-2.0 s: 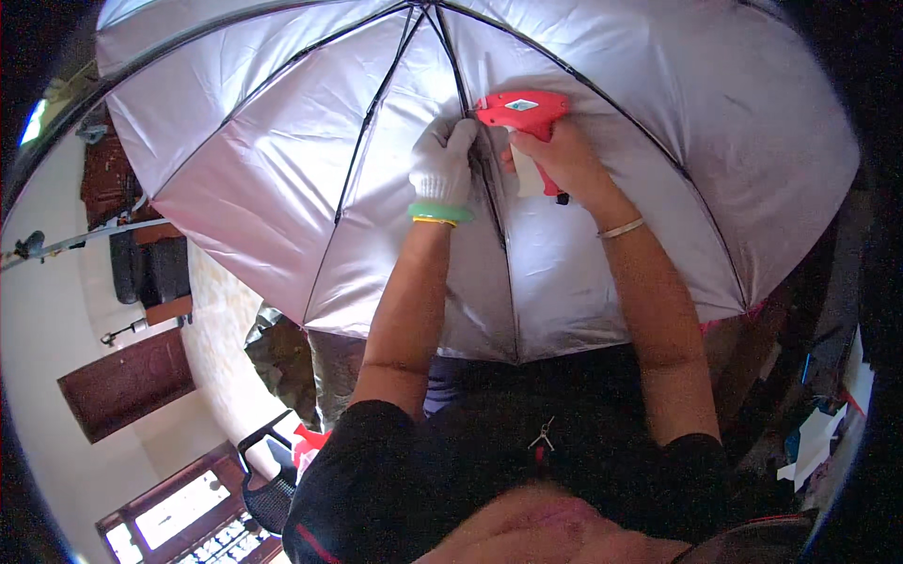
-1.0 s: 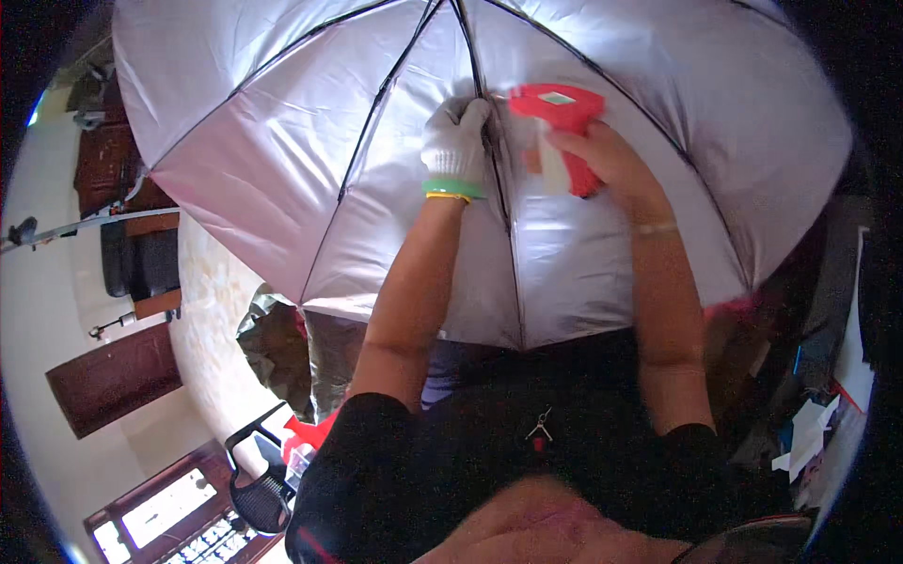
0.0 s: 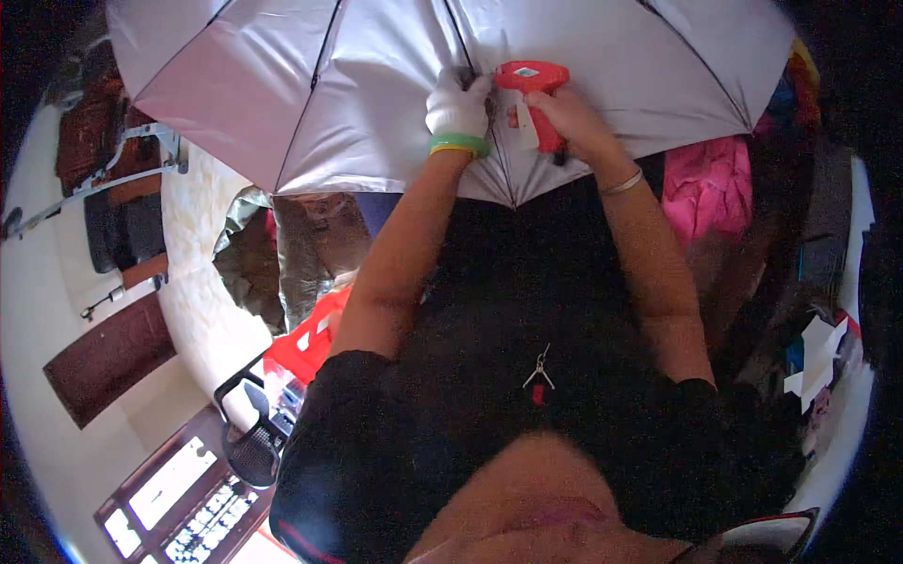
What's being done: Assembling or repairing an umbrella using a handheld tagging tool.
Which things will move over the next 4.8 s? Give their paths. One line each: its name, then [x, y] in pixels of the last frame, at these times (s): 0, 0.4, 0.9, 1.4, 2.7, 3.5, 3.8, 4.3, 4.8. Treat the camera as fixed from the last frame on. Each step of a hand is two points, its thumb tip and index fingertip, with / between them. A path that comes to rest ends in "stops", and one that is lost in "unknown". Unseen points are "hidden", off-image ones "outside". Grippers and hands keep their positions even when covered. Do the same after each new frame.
pink umbrella with silver lining: [451, 78] [454, 91] [455, 88] [451, 86] [464, 29] [462, 34] [458, 33] stops
red tagging gun: [536, 89] [524, 96] [528, 97] [521, 97] [606, 58] outside outside outside outside
left hand: [483, 83]/[465, 77] [483, 94]/[478, 97] [479, 92]/[478, 98] [484, 102]/[483, 101] [484, 75]/[448, 37] outside/[447, 9] outside/[450, 6] [450, 1]/[454, 8] outside/[459, 9]
right hand: [525, 96]/[518, 107] [510, 110]/[518, 110] [513, 104]/[508, 110] [503, 102]/[498, 111] [589, 60]/[578, 59] [493, 6]/outside [489, 10]/[487, 1] outside [526, 6]/[513, 11]

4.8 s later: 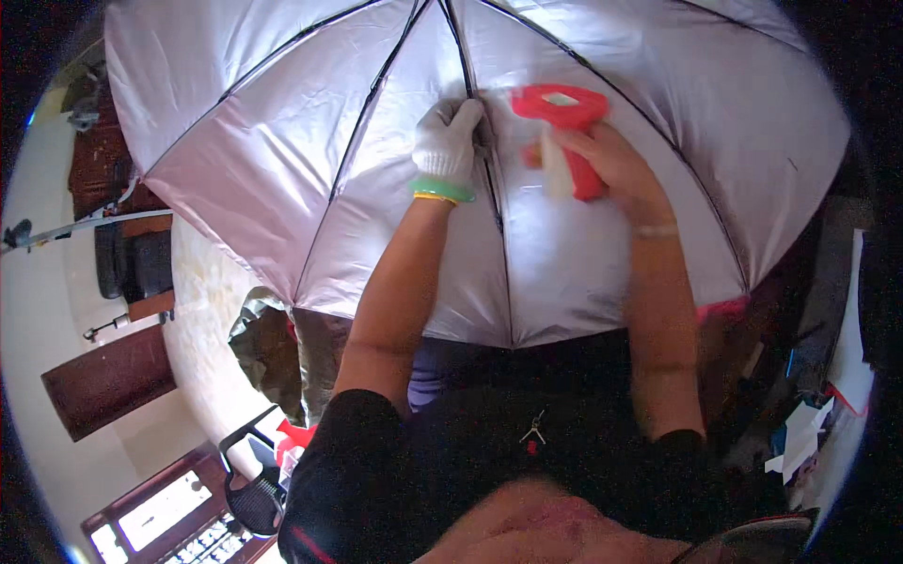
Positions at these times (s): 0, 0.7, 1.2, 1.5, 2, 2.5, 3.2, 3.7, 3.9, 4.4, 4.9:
pink umbrella with silver lining: [473, 148] [475, 160] [481, 205] [477, 208] [475, 207] [475, 207] [483, 196] [488, 129] [506, 147] [488, 159] [491, 152]
red tagging gun: [564, 118] [596, 168] [547, 215] [546, 222] [548, 224] [549, 224] [575, 228] [710, 191] [644, 211] [544, 87] [522, 107]
left hand: [474, 105]/[479, 114] [502, 200]/[478, 184] [505, 222]/[503, 226] [497, 219]/[491, 218] [498, 221]/[496, 216] [501, 221]/[498, 218] [490, 191]/[444, 169] [355, 122]/[356, 79] [436, 159]/[418, 121] [490, 141]/[456, 123] [469, 112]/[467, 119]
right hand: [555, 132]/[539, 129] [579, 183]/[571, 168] [533, 239]/[531, 226] [536, 241]/[532, 232] [533, 240]/[528, 234] [532, 241]/[529, 237] [569, 244]/[553, 242] [690, 199]/[676, 181] [623, 219]/[614, 206] [544, 103]/[536, 104] [513, 126]/[515, 108]

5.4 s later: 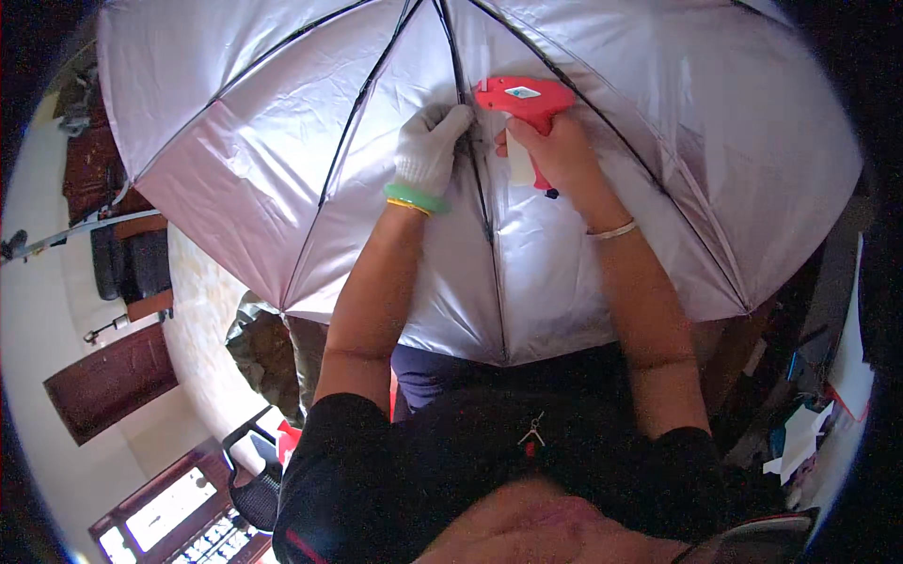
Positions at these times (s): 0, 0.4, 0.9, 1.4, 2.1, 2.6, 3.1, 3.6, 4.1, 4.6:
pink umbrella with silver lining: [477, 155] [475, 154] [472, 159] [474, 158] [488, 153] [485, 193] [478, 207] [473, 206] [471, 207] [487, 136]
red tagging gun: [528, 107] [525, 104] [529, 102] [538, 102] [582, 173] [539, 210] [535, 226] [537, 221] [533, 224] [592, 227]
left hand: [462, 110]/[465, 114] [467, 110]/[468, 112] [466, 109]/[472, 113] [475, 107]/[482, 112] [498, 193]/[475, 183] [490, 221]/[487, 217] [489, 221]/[484, 215] [485, 221]/[482, 214] [497, 231]/[495, 219] [481, 193]/[443, 175]
right hand: [510, 126]/[506, 113] [510, 124]/[504, 115] [515, 122]/[510, 115] [526, 126]/[522, 126] [571, 192]/[562, 196] [525, 231]/[521, 222] [525, 248]/[527, 237] [523, 238]/[517, 233] [514, 243]/[511, 243] [580, 233]/[563, 227]

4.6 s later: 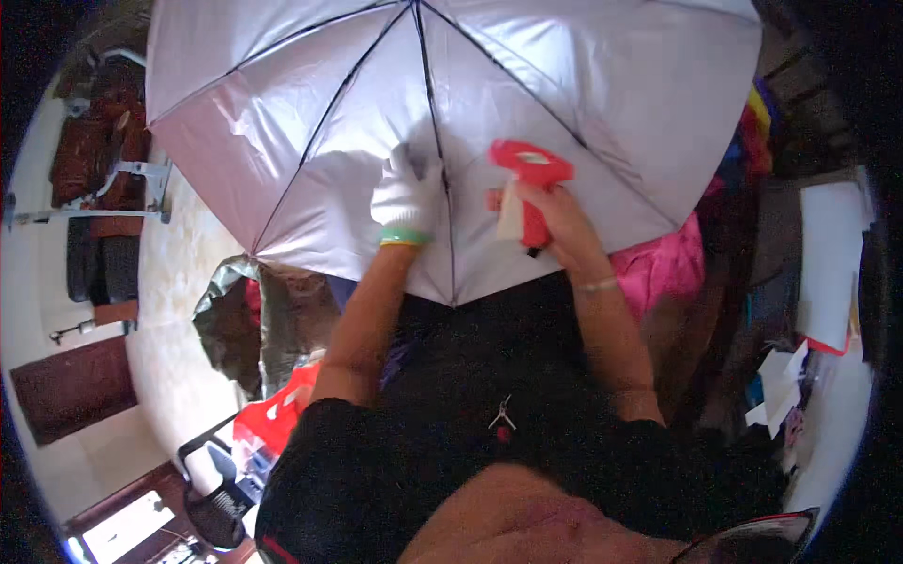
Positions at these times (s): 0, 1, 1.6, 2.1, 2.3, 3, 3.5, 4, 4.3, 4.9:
pink umbrella with silver lining: [449, 120] [443, 119] [433, 121] [429, 124] [431, 125] [426, 127] [436, 130] [433, 134] [434, 163] [429, 174]
red tagging gun: [532, 176] [539, 152] [470, 91] [470, 95] [475, 97] [467, 94] [550, 151] [532, 153] [505, 177] [487, 196]
left hand: [442, 164]/[411, 152] [430, 99]/[407, 100] [429, 94]/[429, 102] [427, 94]/[429, 102] [429, 94]/[432, 103] [431, 98]/[432, 99] [426, 96]/[421, 99] [455, 174]/[434, 171] [458, 180]/[437, 175] [455, 193]/[453, 197]
right hand: [521, 179]/[509, 180] [535, 166]/[532, 164] [467, 107]/[459, 101] [463, 109]/[459, 98] [462, 114]/[459, 108] [456, 109]/[454, 109] [533, 164]/[527, 164] [523, 167]/[521, 166] [498, 178]/[484, 189] [479, 208]/[480, 202]

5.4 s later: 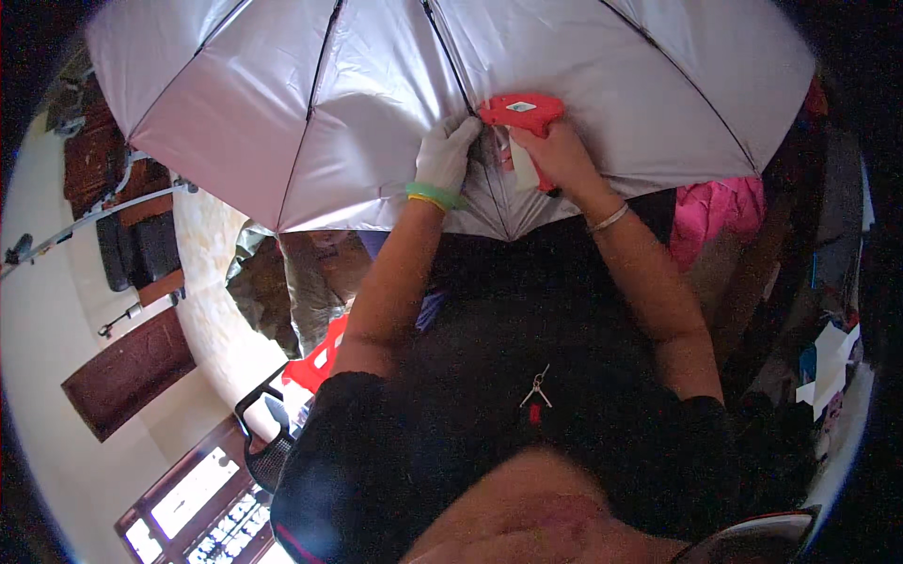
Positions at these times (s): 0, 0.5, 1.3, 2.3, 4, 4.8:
pink umbrella with silver lining: [451, 102] [451, 102] [457, 60] hidden hidden outside
red tagging gun: [525, 121] [525, 123] [571, 119] [802, 305] [797, 334] [797, 334]
left hand: [474, 122]/[470, 123] [477, 123]/[475, 123] [362, 28]/[350, 23] unknown
right hand: [506, 132]/[503, 129] [506, 131]/[502, 137] [550, 119]/[532, 115] [797, 302]/[818, 318] [767, 91]/[766, 70] unknown

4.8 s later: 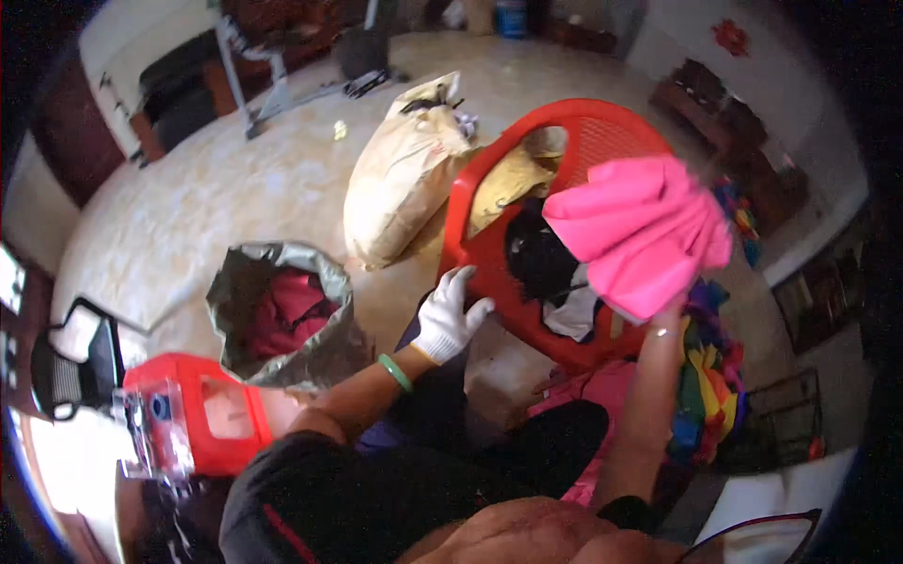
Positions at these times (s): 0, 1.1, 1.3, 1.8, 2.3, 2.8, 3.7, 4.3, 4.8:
pink umbrella with silver lining: [638, 233] [330, 237] [306, 290] [347, 311] hidden hidden hidden hidden hidden
collapsed pink umbrella: hidden hidden hidden hidden [606, 484] [572, 495] [614, 496] [705, 472] [607, 363]
left hand: [500, 304]/[478, 267] [294, 212]/[283, 196] [299, 290]/[318, 260] [351, 350]/[355, 348] [316, 293]/[315, 275] [439, 357]/[443, 320] [449, 360]/[450, 327] [613, 480]/[618, 462] [554, 382]/[560, 375]
right hand: [694, 257]/[705, 249] [553, 319]/[540, 303] [548, 344]/[541, 334] [593, 401]/[591, 394] [614, 516]/[615, 512] [511, 523]/[521, 527] [622, 527]/[630, 515] [756, 532]/[772, 500] [609, 469]/[595, 452]

